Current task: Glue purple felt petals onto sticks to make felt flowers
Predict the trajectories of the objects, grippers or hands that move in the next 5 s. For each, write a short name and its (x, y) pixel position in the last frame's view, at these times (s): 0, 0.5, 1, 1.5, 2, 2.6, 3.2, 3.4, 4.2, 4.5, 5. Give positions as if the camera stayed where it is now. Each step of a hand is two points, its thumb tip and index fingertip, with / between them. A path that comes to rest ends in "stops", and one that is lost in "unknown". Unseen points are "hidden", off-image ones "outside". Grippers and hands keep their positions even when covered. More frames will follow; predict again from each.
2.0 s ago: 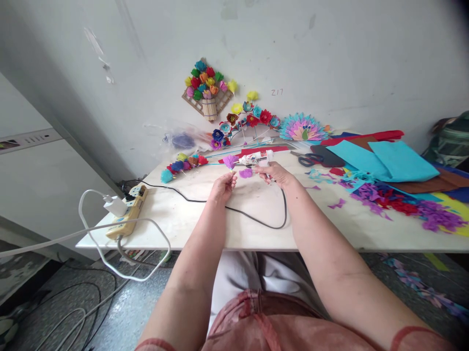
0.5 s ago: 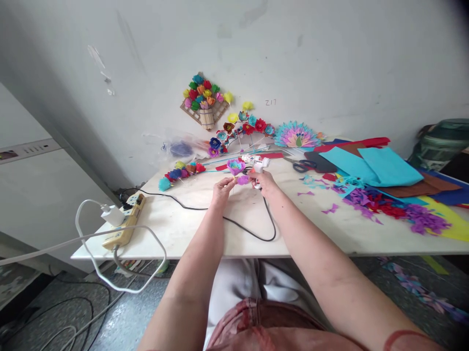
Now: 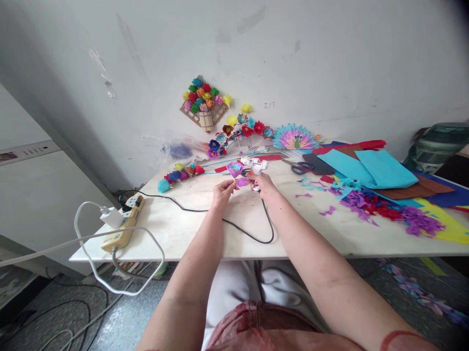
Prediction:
purple felt flower on a stick: (235, 170) (233, 171) (234, 171) (228, 168) (225, 169) stops
right hand: (246, 174)/(248, 174) (247, 174)/(250, 174) (248, 174)/(251, 174) (248, 173)/(251, 173) (253, 172)/(256, 173) (255, 177)/(256, 180) (250, 181)/(255, 185) stops

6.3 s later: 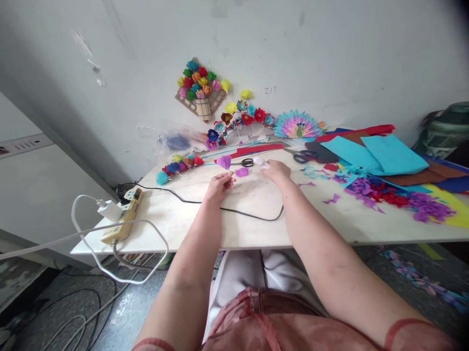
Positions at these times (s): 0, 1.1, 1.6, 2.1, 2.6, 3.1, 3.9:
purple felt petal: hidden hidden (243, 171) (239, 164) (234, 168) hidden hidden
right hand: (263, 171)/(264, 168) (249, 170)/(246, 163) (251, 169)/(247, 164) (245, 165)/(244, 157) (237, 166)/(236, 165) (258, 142)/(250, 157) (242, 168)/(246, 168)

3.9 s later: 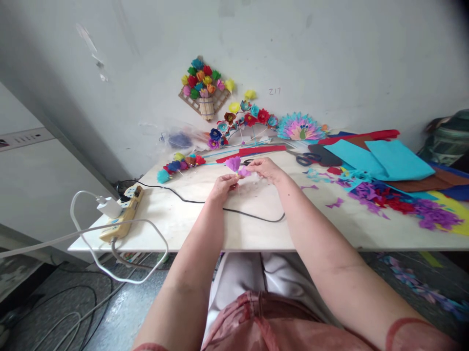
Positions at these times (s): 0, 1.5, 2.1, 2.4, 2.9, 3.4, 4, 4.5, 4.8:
right hand: (245, 168)/(248, 169) (241, 163)/(244, 161) (242, 160)/(246, 159) (244, 158)/(247, 163) (243, 165)/(239, 165) (242, 168)/(237, 166) (247, 165)/(246, 164) (241, 165)/(243, 166) (241, 166)/(243, 166)

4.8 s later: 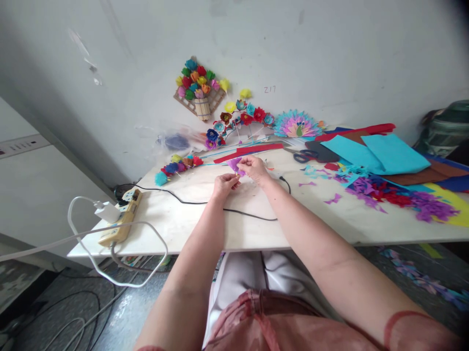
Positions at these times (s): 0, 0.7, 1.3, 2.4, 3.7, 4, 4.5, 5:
white hot glue gun: (269, 168) (269, 168) (269, 168) (269, 168) (265, 159) (259, 153) (255, 154) (253, 155)
purple felt flower on a stick: (235, 165) (232, 164) (233, 163) (230, 160) (223, 163) stops
right hand: (238, 165)/(240, 165) (238, 165)/(239, 169) (239, 162)/(242, 166) (258, 158)/(257, 158) (266, 168)/(268, 164) (256, 164)/(258, 165) (251, 167)/(256, 169) (250, 168)/(255, 170)

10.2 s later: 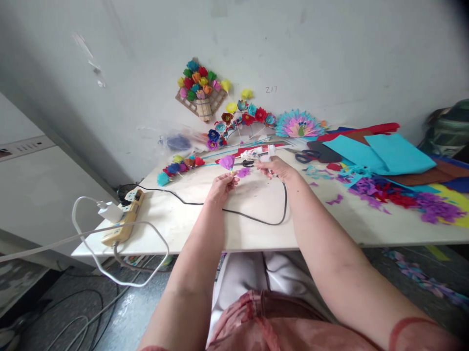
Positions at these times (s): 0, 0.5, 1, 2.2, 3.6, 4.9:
white hot glue gun: (259, 153) (254, 155) (253, 156) (252, 159) (265, 153) (265, 155)
purple felt flower on a stick: (227, 162) (226, 161) (225, 161) (227, 159) (227, 160) (238, 164)
right hand: (254, 166)/(260, 169) (250, 168)/(258, 171) (249, 169)/(257, 171) (248, 170)/(250, 173) (258, 162)/(257, 166) (254, 162)/(258, 165)

